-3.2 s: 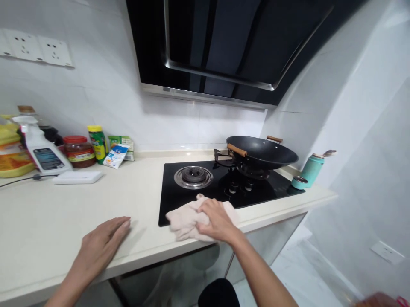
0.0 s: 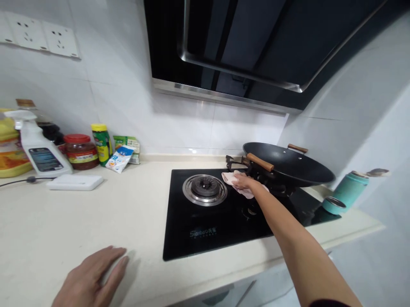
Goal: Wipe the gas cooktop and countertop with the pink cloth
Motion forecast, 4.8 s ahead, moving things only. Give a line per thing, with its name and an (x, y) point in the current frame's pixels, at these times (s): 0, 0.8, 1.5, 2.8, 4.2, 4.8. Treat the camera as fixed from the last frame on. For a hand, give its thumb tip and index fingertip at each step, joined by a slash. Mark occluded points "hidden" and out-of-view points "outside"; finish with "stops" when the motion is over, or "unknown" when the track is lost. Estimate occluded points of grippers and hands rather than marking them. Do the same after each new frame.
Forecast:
pink cloth: (238, 183) (220, 217) (243, 227) (186, 176) (186, 254) (212, 234)
left hand: (126, 264)/(125, 257) (130, 264)/(129, 252) (131, 266)/(131, 255) (122, 275)/(126, 257) (125, 269)/(130, 257) (124, 269)/(129, 258)
right hand: (231, 185)/(233, 176) (211, 234)/(212, 214) (234, 222)/(235, 216) (169, 181)/(173, 174) (171, 245)/(174, 238) (241, 224)/(241, 210)

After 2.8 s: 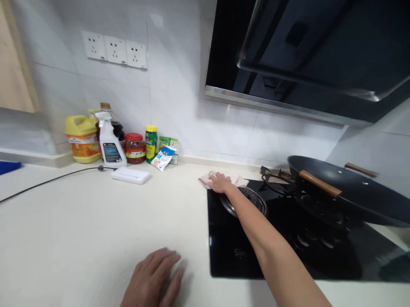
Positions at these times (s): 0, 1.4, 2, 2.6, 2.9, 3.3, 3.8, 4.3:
pink cloth: (222, 181) (241, 274) (259, 254) (260, 235) (262, 231) (260, 278) (193, 269) (199, 300)
left hand: (178, 276)/(179, 258) (180, 271)/(179, 258) (180, 271)/(179, 258) (181, 270)/(178, 258) (181, 270)/(178, 258) (180, 272)/(180, 259) (177, 270)/(178, 248) outside/(208, 265)
right hand: (206, 183)/(209, 177) (226, 260)/(226, 252) (299, 253)/(294, 234) (256, 227)/(264, 213) (266, 228)/(273, 211) (269, 266)/(264, 237) (194, 256)/(196, 226) (256, 288)/(247, 265)

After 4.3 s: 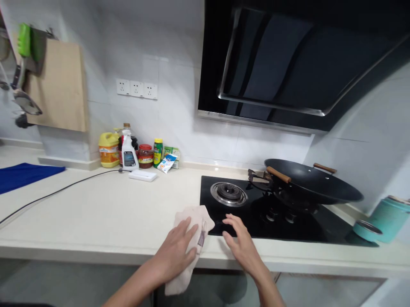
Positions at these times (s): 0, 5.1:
pink cloth: (191, 243) (36, 247)
left hand: (194, 248)/(197, 226) (55, 228)/(50, 221)
right hand: (226, 234)/(222, 223) (239, 254)/(237, 250)

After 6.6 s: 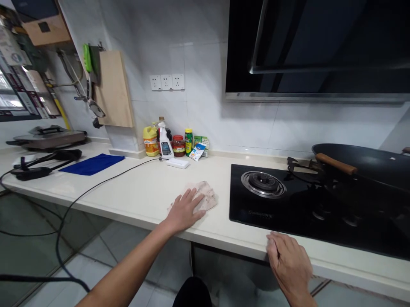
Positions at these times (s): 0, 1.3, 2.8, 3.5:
pink cloth: (197, 200) (197, 220) (179, 203) (190, 199)
left hand: (203, 209)/(202, 194) (171, 240)/(178, 210) (170, 183)/(168, 178) (190, 204)/(191, 204)
right hand: (272, 240)/(269, 236) (226, 228)/(222, 225) (200, 190)/(199, 187) (238, 216)/(233, 214)

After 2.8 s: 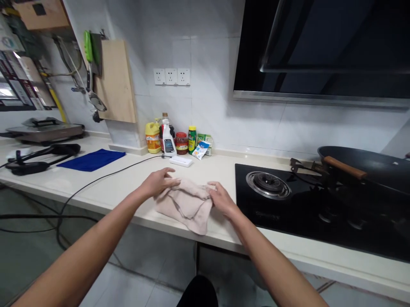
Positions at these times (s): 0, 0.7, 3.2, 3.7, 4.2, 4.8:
pink cloth: (186, 204) (196, 200) (220, 161) (222, 183) (220, 222) (144, 195)
left hand: (177, 183)/(174, 177) (197, 204)/(197, 204) (233, 160)/(227, 157) (233, 185)/(231, 179) (230, 228)/(232, 214) (159, 191)/(152, 182)
right hand: (208, 190)/(206, 187) (247, 218)/(241, 215) unknown

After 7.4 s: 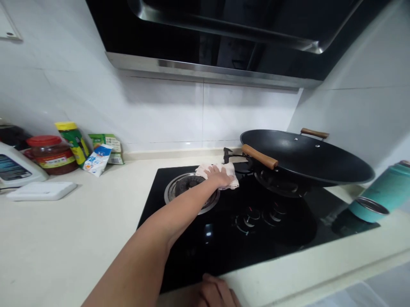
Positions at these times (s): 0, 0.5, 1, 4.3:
pink cloth: (218, 176) (232, 196) (215, 225) (299, 236)
left hand: (235, 176)/(223, 168) (246, 203)/(239, 188) (231, 240)/(230, 212) outside

